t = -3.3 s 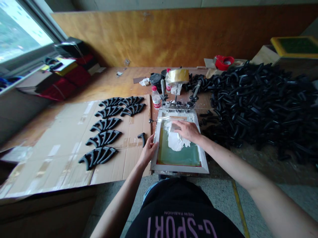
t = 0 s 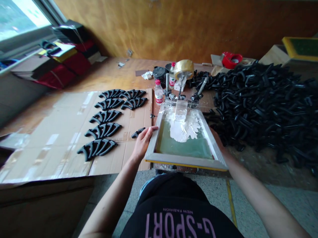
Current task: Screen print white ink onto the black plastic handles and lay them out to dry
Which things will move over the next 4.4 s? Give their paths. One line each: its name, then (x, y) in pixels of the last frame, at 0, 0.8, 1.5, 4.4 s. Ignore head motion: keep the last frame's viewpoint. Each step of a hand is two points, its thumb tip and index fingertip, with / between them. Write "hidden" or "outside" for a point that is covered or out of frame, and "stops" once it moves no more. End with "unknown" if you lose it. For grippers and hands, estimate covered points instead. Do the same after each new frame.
screen printing frame: (183, 137) (179, 136) (188, 123) (185, 133)
small ink squeegee: (181, 111) (184, 137) (184, 104) (184, 104)
left hand: (153, 129)/(158, 130) (158, 140)/(156, 135) (145, 116)/(156, 120) (149, 126)/(156, 126)
right hand: (203, 130)/(199, 129) (184, 140)/(183, 143) (208, 105)/(206, 104) unknown

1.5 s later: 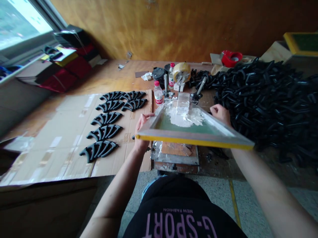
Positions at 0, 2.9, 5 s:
screen printing frame: (186, 124) (184, 135) (190, 98)
left hand: (143, 119)/(154, 122) (148, 128)/(154, 128) (163, 147)/(169, 151)

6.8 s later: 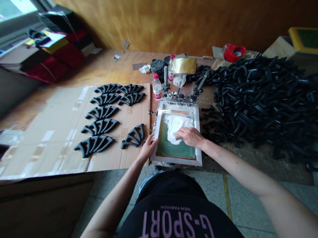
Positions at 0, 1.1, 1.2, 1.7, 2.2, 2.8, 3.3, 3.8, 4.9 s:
screen printing frame: (177, 133) (199, 94) (199, 95) (197, 94) (197, 94) (197, 94) (197, 94) (197, 94) (181, 133)
small ink squeegee: (177, 135) hidden hidden hidden (181, 86) stops
black plastic handle: (142, 130) (142, 130) (142, 130) (142, 130) (142, 128) (146, 108) (142, 107) stops
black plastic handle: (139, 133) (139, 133) (139, 133) (139, 133) (137, 131) (140, 108) (137, 108) stops
black plastic handle: (135, 136) (135, 136) (135, 136) (135, 136) (131, 135) (134, 109) stops
black plastic handle: (129, 143) (129, 143) (129, 143) (129, 143) (127, 141) (129, 111) stops
black plastic handle: hidden (180, 134) (179, 133) (136, 148) (125, 149) (124, 114) stops
left hand: (157, 139)/(155, 134) (142, 90)/(153, 92) (142, 92)/(152, 93) (135, 146)/(142, 149) (131, 147)/(138, 153) (129, 114)/(133, 119) (121, 124)/(121, 126) (127, 132)/(124, 130) (153, 123)/(155, 124)
right hand: (181, 135)/(179, 136) (192, 124)/(194, 125) (185, 133)/(188, 133) (144, 146)/(145, 146) (131, 146)/(132, 143) (131, 114)/(134, 114) (131, 116)/(130, 112) (201, 128)/(196, 125) (203, 125)/(198, 123)

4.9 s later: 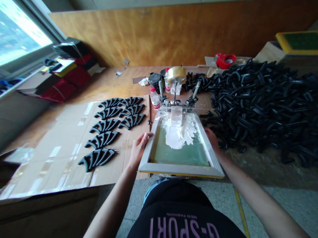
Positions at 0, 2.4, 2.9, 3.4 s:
screen printing frame: (179, 142) (183, 105) (183, 105) (179, 141)
black plastic handle: hidden (215, 141) (179, 139) hidden
right hand: (200, 132)/(196, 130) (216, 143)/(212, 142) (188, 140)/(183, 138) (202, 133)/(197, 135)

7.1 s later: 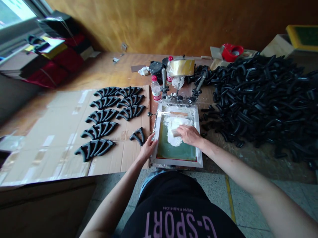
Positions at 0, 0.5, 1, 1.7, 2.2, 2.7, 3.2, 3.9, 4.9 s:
screen printing frame: (178, 134) (178, 135) (192, 109) (195, 95) (195, 95) (181, 135) (178, 134) (181, 134) (200, 95)
small ink squeegee: (176, 132) (178, 140) (182, 94) (182, 94) (182, 94) (182, 94) (177, 140) (181, 110) (181, 110)
black plastic handle: hidden hidden (180, 138) (125, 146) (132, 142) stops
black plastic handle: hidden hidden hidden hidden (179, 137) hidden hidden hidden (125, 156)
left hand: (157, 141)/(155, 134) (157, 140)/(154, 134) (136, 99)/(150, 100) (130, 143)/(132, 148) (143, 124)/(143, 130) (151, 133)/(155, 131) (157, 143)/(155, 137) (148, 133)/(152, 130) (128, 149)/(136, 154)
right hand: (181, 133)/(178, 134) (180, 141)/(177, 141) (199, 113)/(200, 116) (202, 142)/(204, 144) (185, 135)/(179, 133) unknown

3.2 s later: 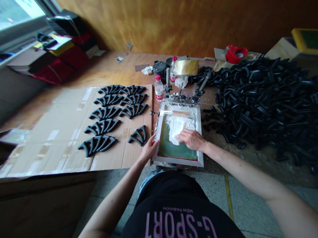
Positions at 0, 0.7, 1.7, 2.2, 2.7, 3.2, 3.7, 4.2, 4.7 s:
screen printing frame: (179, 134) (182, 133) (202, 95) (202, 95) (184, 133) (179, 134) (179, 134) (201, 102) (205, 94)
small ink squeegee: (179, 138) (184, 109) (184, 109) (184, 109) (184, 109) (180, 137) (180, 134) (185, 89) hidden
black plastic handle: hidden hidden (127, 152) (128, 149) (130, 145) stops
black plastic handle: hidden hidden (210, 126) (181, 135) hidden hidden hidden (179, 135) (144, 145)
left hand: (159, 141)/(156, 135) (151, 130)/(155, 128) (130, 146)/(138, 151) (141, 131)/(141, 141) (150, 124)/(157, 124) (159, 139)/(157, 134) (159, 138)/(157, 134) (141, 96)/(157, 98) (148, 143)/(154, 148)
right hand: (183, 136)/(181, 139) (191, 106)/(193, 95) (212, 125)/(207, 124) (185, 135)/(179, 133) unknown

